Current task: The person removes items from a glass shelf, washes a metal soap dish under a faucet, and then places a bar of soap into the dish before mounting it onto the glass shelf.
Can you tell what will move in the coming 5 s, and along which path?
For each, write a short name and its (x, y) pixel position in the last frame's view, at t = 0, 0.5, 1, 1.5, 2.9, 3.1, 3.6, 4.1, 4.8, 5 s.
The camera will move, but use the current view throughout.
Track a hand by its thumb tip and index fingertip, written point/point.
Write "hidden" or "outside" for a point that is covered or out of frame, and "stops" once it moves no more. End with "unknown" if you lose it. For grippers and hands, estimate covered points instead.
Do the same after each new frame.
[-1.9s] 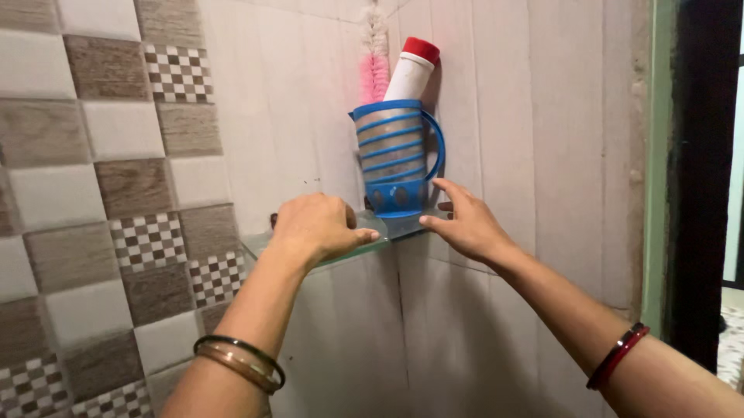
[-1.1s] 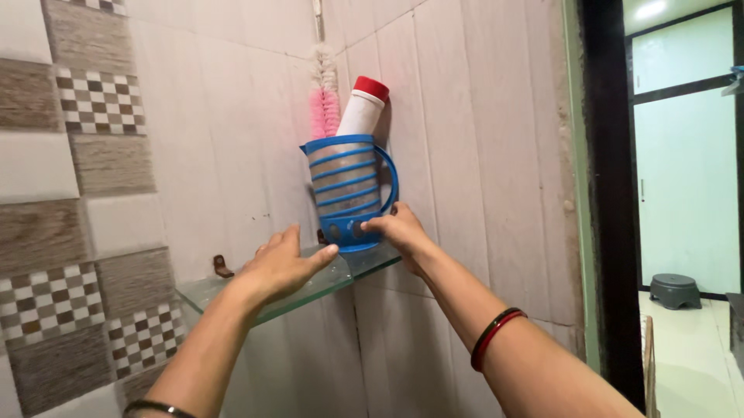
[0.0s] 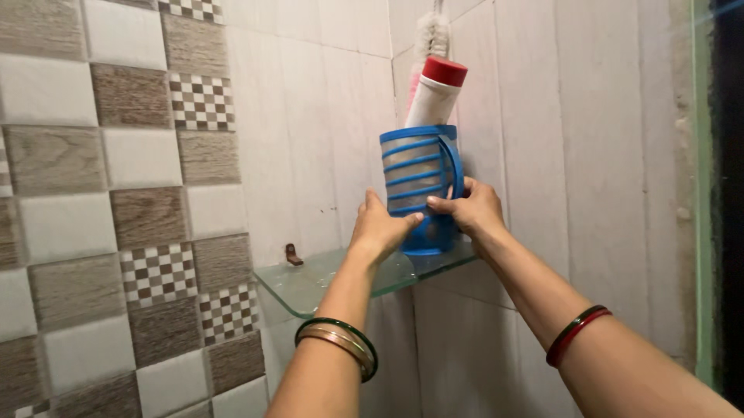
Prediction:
blue striped plastic jug with toiletries: (418, 189) (428, 185) (427, 186) (468, 190) outside outside outside outside outside outside
pink and white bottle brush: (431, 44) (469, 21) (467, 24) (540, 16) hidden hidden hidden hidden hidden hidden
left hand: (422, 218)/(364, 188) (427, 222)/(393, 185) (425, 230)/(392, 190) (445, 228)/(415, 180) outside/(546, 338) outside/(531, 364) outside/(560, 416) outside outside outside
right hand: (431, 200)/(441, 194) (453, 192)/(472, 190) (442, 184)/(466, 172) (484, 192)/(508, 178) outside outside outside outside outside outside

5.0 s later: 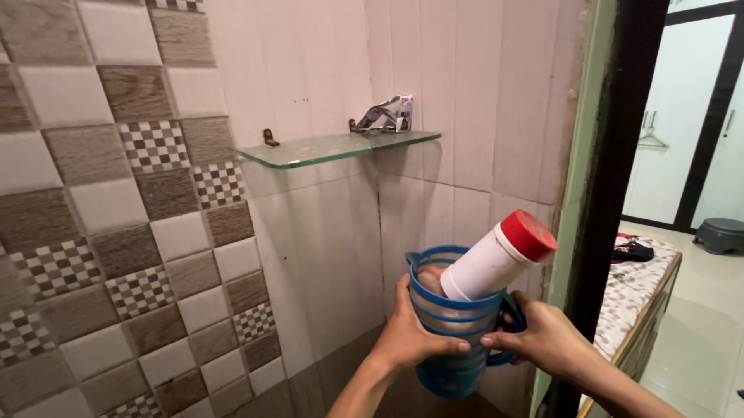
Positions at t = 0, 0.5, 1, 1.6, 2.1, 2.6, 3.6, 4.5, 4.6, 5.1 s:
blue striped plastic jug with toiletries: (452, 322) (450, 319) (448, 327) (448, 342) (446, 354) (436, 378) outside outside outside outside
left hand: (466, 347)/(420, 268) (461, 346)/(414, 267) (447, 353)/(425, 276) (428, 341)/(410, 298) (425, 354)/(404, 322) (422, 385)/(394, 358) outside outside outside outside
right hand: (480, 335)/(511, 325) (475, 333)/(507, 324) (474, 348)/(502, 337) (471, 362)/(486, 352) (469, 367)/(480, 358) (463, 392)/(466, 375) outside outside outside outside

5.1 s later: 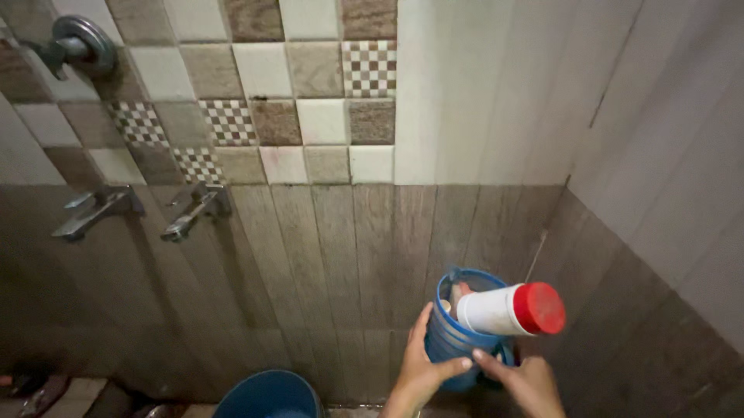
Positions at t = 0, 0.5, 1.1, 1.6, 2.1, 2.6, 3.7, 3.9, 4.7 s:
blue striped plastic jug with toiletries: (467, 330) (466, 319) (492, 269) (500, 241) (493, 276) (480, 334) (454, 403) (456, 408) outside
left hand: (468, 363)/(429, 303) (469, 348)/(427, 288) (518, 302)/(451, 207) (534, 273)/(454, 181) (525, 327)/(444, 234) (486, 384)/(430, 305) outside/(427, 391) outside/(428, 395) outside/(441, 407)
right hand: (479, 355)/(495, 353) (479, 345)/(495, 331) (515, 317)/(522, 295) (543, 289)/(532, 274) (559, 310)/(545, 325) (518, 376)/(505, 371) outside outside outside

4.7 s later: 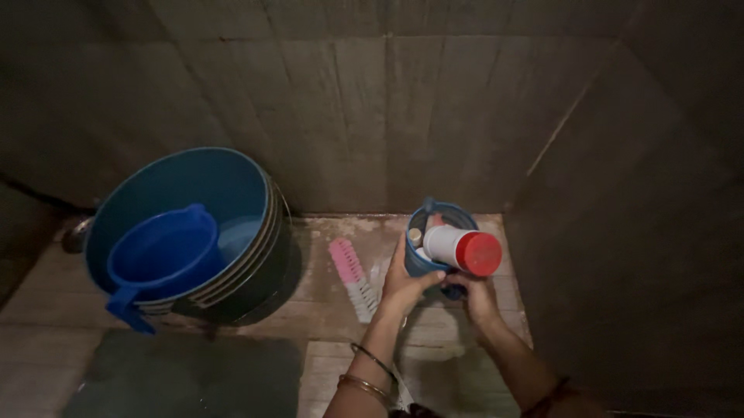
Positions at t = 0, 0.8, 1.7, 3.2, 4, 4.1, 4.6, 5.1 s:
pink and white bottle brush: (362, 297) (362, 297) (362, 297) (366, 245) (478, 200) (475, 201) (495, 174) (495, 174)
left hand: (442, 276)/(409, 230) (452, 287)/(414, 244) (434, 289)/(401, 260) (423, 301)/(411, 295) (415, 241)/(394, 231) (412, 236)/(394, 227) (410, 240)/(392, 230) (381, 246)/(363, 240)
right hand: (453, 277)/(450, 269) (453, 284)/(448, 268) (452, 293)/(457, 290) (393, 287)/(395, 284) (507, 179)/(481, 181) (507, 178)/(483, 184) (550, 154)/(528, 158) (497, 168)/(481, 161)

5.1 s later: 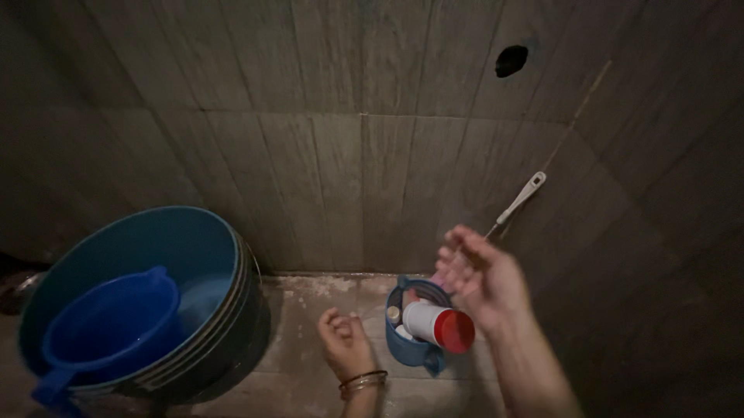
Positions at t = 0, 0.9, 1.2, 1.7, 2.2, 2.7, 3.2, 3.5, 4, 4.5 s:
left hand: (356, 315)/(337, 309) (365, 254)/(327, 205) (353, 196)/(300, 122) outside unknown
right hand: (471, 238)/(455, 231) (422, 266)/(436, 233) (379, 195)/(406, 135) outside unknown

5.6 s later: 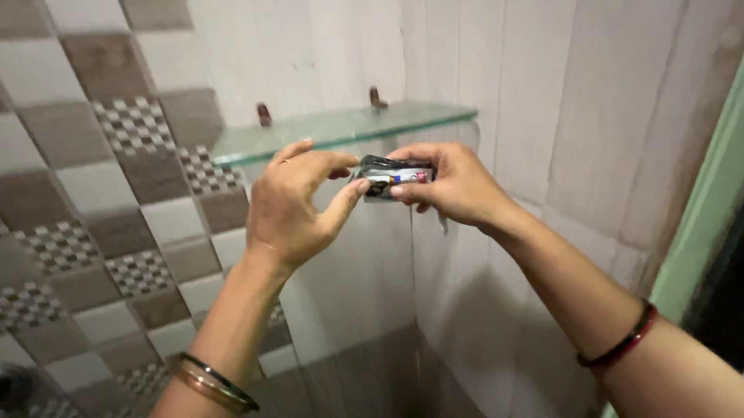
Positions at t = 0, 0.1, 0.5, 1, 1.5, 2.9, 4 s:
strip of shampoo sachets: (393, 178) (391, 204) (379, 344) outside outside outside outside
left hand: (365, 185)/(353, 161) (367, 221)/(360, 184) (354, 333)/(362, 324) outside outside outside outside
right hand: (393, 192)/(385, 171) (392, 216)/(384, 194) (391, 360)/(376, 333) outside outside outside outside

